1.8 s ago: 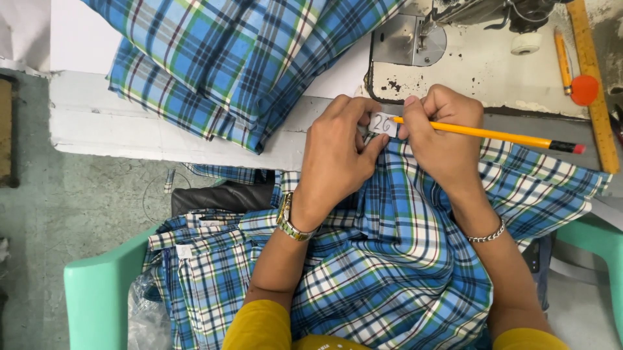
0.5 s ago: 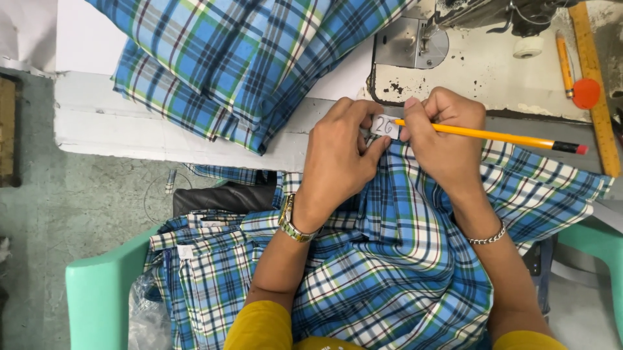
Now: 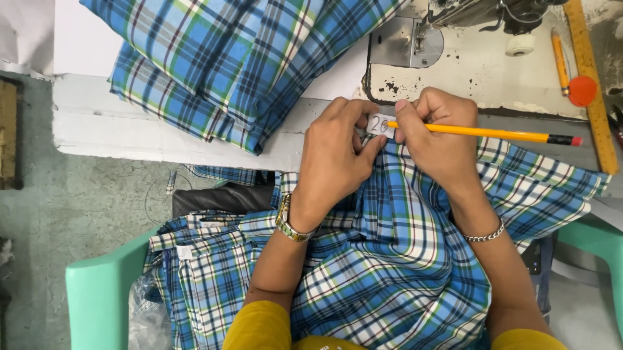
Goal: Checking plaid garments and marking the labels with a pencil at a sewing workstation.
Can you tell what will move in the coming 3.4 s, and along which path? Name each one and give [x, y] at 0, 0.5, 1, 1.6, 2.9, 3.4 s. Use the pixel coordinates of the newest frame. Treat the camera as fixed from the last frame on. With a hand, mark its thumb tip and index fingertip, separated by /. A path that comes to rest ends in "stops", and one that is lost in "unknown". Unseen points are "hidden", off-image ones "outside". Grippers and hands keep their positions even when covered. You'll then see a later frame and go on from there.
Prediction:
long yellow pencil with eraser: [485, 132] [492, 132] [476, 155] [478, 146] [547, 92] [547, 92]
blue plaid garment with label: [409, 243] [406, 244] [406, 243] [404, 243] [457, 309] outside
left hand: [381, 139]/[376, 111] [379, 138]/[374, 112] [380, 139]/[375, 110] [379, 138]/[375, 108] [420, 201]/[422, 168] outside
right hand: [399, 98]/[408, 133] [409, 92]/[417, 129] [393, 105]/[411, 115] [389, 104]/[405, 140] [602, 79]/[590, 13] [554, 325]/[554, 279]

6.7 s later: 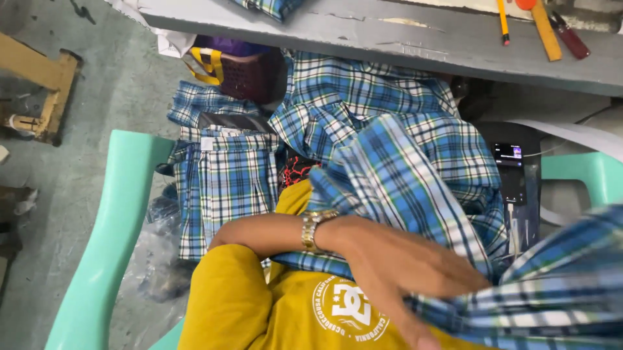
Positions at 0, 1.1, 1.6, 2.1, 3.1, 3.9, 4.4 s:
blue plaid garment with label: [458, 248] [320, 16] hidden hidden hidden outside outside
blue plaid garment with label: [234, 185] [234, 185] [234, 185] [234, 185] [428, 57] [498, 67] [389, 83]
left hand: [431, 343]/[453, 319] [205, 128]/[207, 92] [182, 140]/[182, 120] [216, 171]/[200, 184] [448, 79]/[409, 70] [499, 119]/[496, 101] outside
right hand: [504, 121]/[501, 107] [380, 60]/[400, 26] unknown

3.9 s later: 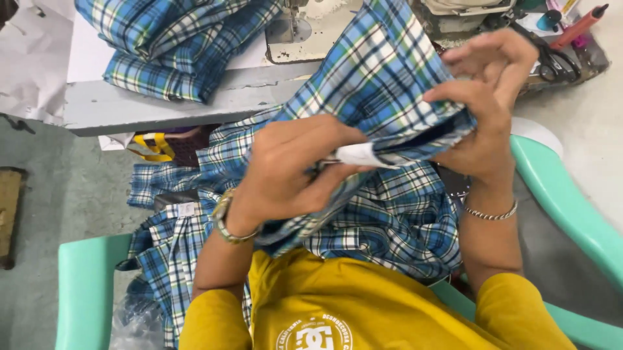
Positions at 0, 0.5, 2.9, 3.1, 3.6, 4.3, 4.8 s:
long yellow pencil with eraser: [391, 42] [391, 42] [391, 42] [391, 42] [391, 42] [365, 38] [437, 10]
blue plaid garment with label: [365, 117] [297, 148] [352, 137] [353, 135] [340, 135] [346, 152] [343, 140]
left hand: [369, 164]/[366, 148] [277, 96]/[265, 87] [293, 73]/[281, 69] [292, 72]/[282, 66] [296, 78]/[292, 65] [291, 88]/[287, 86] [275, 69]/[272, 66]
right hand: [407, 132]/[427, 92] [486, 64]/[475, 52] [481, 187]/[462, 120] [466, 157]/[442, 94] [387, 45]/[400, 48] [365, 48]/[385, 57] [407, 23]/[410, 28]

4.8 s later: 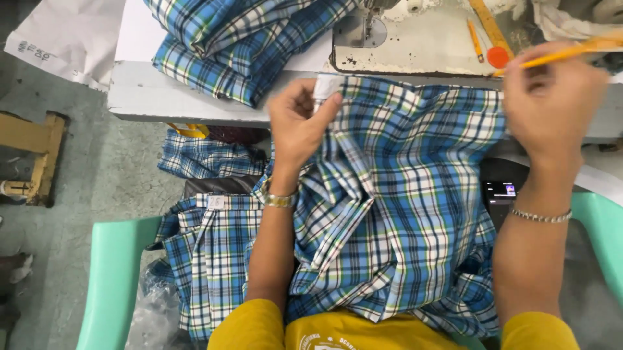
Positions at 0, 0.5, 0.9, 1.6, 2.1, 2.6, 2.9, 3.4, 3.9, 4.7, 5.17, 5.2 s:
long yellow pencil with eraser: [565, 53] [438, 57] [426, 20] outside [407, 9] [409, 21] stops
blue plaid garment with label: [404, 194] [396, 183] [392, 164] [382, 161] [381, 161] [381, 164] stops
left hand: [342, 94]/[338, 89] [361, 91]/[343, 93] [360, 83]/[353, 80] [357, 81]/[352, 78] [360, 81]/[351, 85] [361, 82]/[351, 87] [361, 85]/[352, 87] stops
right hand: [516, 60]/[518, 68] [423, 55]/[416, 59] [412, 52]/[414, 53] [398, 49]/[385, 65] [381, 62]/[375, 70] [379, 65]/[372, 71] [378, 66]/[371, 71] [377, 66]/[369, 73] [378, 68]/[371, 74] [382, 65]/[373, 71] stops

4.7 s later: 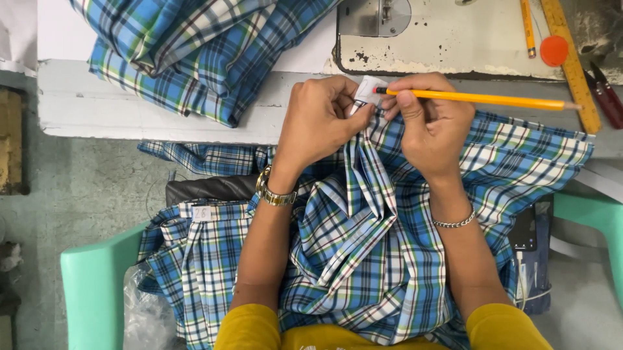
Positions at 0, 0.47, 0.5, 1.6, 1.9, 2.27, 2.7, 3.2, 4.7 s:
long yellow pencil with eraser: [477, 98] [476, 98] [477, 99] [478, 104] [477, 107] [480, 108] [479, 106] [467, 116] [466, 117]
right hand: [403, 87]/[389, 90] [403, 89]/[389, 92] [405, 86]/[390, 89] [408, 88]/[392, 90] [408, 90]/[391, 91] [411, 90]/[394, 92] [409, 90]/[390, 91] [395, 100]/[380, 102] [396, 99]/[382, 101]

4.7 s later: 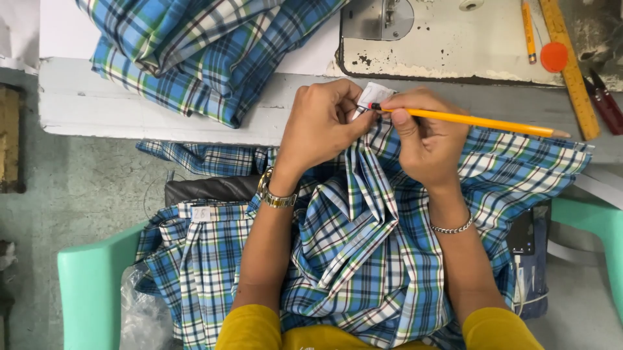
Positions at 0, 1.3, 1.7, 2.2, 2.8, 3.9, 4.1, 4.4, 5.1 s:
long yellow pencil with eraser: [468, 121] [486, 106] [488, 112] [501, 119] [510, 108] [510, 106] [523, 93] [507, 119] [595, 154]
blue plaid garment with label: [392, 220] [392, 220] [392, 219] [391, 214] [393, 213] [390, 210] [394, 213] [404, 220] [420, 257]
left hand: [372, 115]/[363, 109] [373, 115]/[364, 109] [374, 114]/[365, 108] [374, 122]/[367, 114] [374, 125]/[369, 115] [378, 128]/[371, 113] [386, 129]/[378, 111] [404, 119]/[396, 99] [398, 148]/[389, 142]
right hand: [399, 102]/[385, 103] [412, 90]/[397, 93] [424, 91]/[404, 89] [461, 89]/[442, 74] [485, 97]/[450, 81] [481, 108]/[440, 109] [458, 121]/[456, 91] [479, 167]/[494, 128] [524, 129]/[562, 145]

